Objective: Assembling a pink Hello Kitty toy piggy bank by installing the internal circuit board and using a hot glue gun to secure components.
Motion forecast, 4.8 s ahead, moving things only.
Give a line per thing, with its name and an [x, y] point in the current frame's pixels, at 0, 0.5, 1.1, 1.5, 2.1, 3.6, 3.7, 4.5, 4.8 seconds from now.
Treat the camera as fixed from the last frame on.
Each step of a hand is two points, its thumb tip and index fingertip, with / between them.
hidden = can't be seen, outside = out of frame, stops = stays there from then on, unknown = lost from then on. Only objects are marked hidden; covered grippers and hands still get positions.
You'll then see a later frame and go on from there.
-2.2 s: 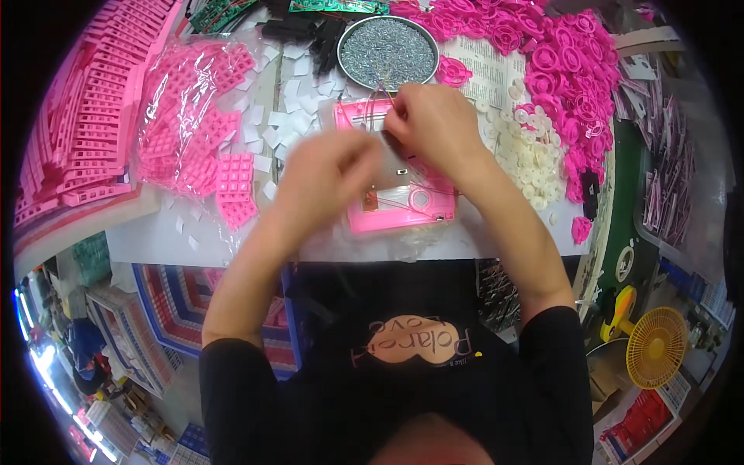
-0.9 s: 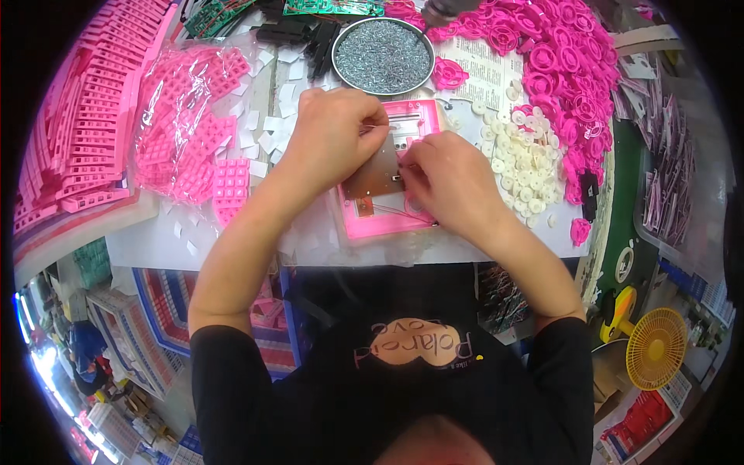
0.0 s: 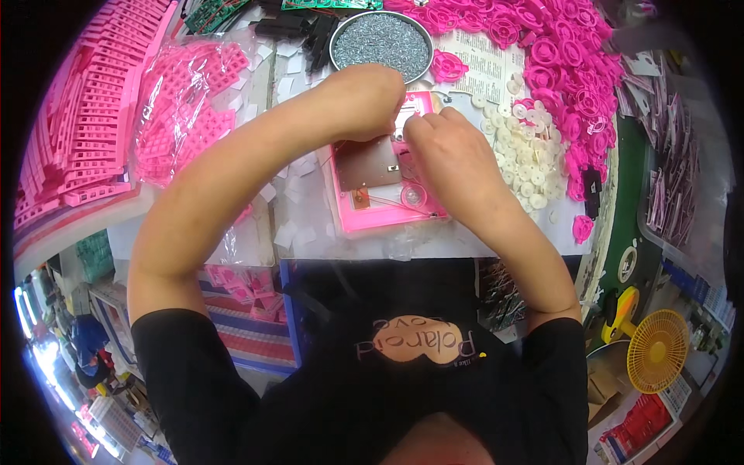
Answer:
black plastic mechanism: hidden hidden hidden hidden hidden outside outside outside [411, 99]
thin wire bundle: hidden hidden hidden [372, 123] [364, 119] [365, 132] [365, 133] [373, 118] [357, 114]
left hand: [386, 126]/[377, 120] [388, 117]/[380, 113] [392, 115]/[387, 110] [365, 95]/[360, 87] [356, 117]/[354, 105] [358, 149]/[357, 140] [357, 147]/[356, 139] [357, 130]/[353, 124] [345, 125]/[342, 115]
right hand: [417, 147]/[419, 144] [407, 139]/[411, 133] [421, 154]/[407, 145] [409, 160]/[403, 136] [373, 119]/[376, 111] outside outside outside [390, 80]/[425, 58]

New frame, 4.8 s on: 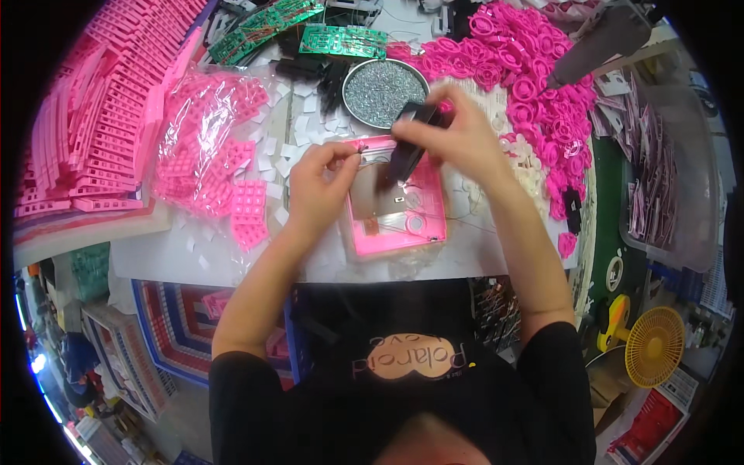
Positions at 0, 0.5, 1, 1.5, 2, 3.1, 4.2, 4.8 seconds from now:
black plastic mechanism: [412, 139] [374, 209] [392, 177] [384, 181] [381, 186] [374, 192] [400, 176] [400, 176]
gray electric screwdriver: [602, 44] [602, 44] [602, 44] [602, 44] [602, 44] [602, 44] [575, 49] [567, 95]
thin wire bundle: [365, 152] [367, 157] [373, 162] [382, 170] [382, 168] [392, 174] [370, 175] hidden
left hand: [354, 162]/[351, 153] [356, 166]/[354, 158] [358, 165]/[358, 158] [367, 175]/[367, 166] [361, 191]/[369, 181] [381, 179]/[378, 180] [388, 106]/[382, 100] [410, 156]/[407, 149]
right hand: [396, 123]/[422, 103] [403, 212]/[380, 188] [408, 200]/[398, 160] [410, 204]/[397, 166] [409, 206]/[389, 176] [417, 202]/[402, 184] [575, 36]/[569, 16] [506, 91]/[496, 55]

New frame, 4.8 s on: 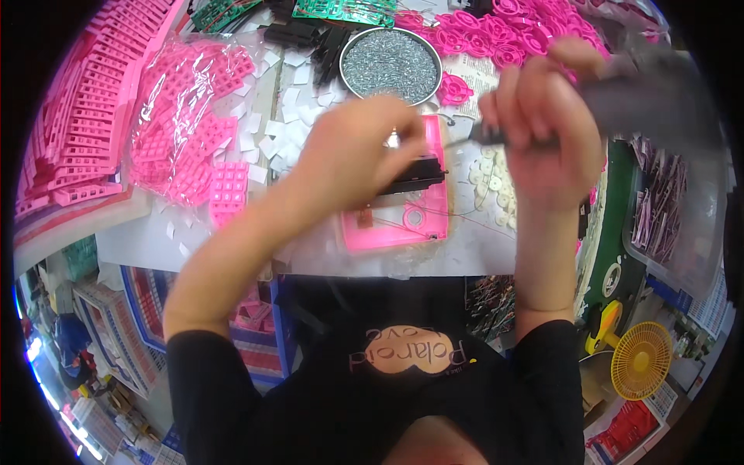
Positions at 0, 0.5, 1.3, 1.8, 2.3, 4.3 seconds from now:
black plastic mechanism: [412, 176] [412, 176] [380, 181] [385, 182] [388, 140] [404, 129]
gray electric screwdriver: [616, 107] [616, 230] [568, 191] [564, 154] [598, 12] [615, 139]
left hand: [416, 143]/[414, 134] [406, 201]/[399, 189] [382, 201]/[376, 165] [382, 201]/[377, 171] [363, 180]/[331, 130] [408, 162]/[414, 154]
right hand: [558, 91]/[553, 44] [518, 226]/[541, 149] [404, 169]/[424, 132] [392, 191]/[397, 108] [416, 155]/[411, 130] [527, 126]/[526, 63]

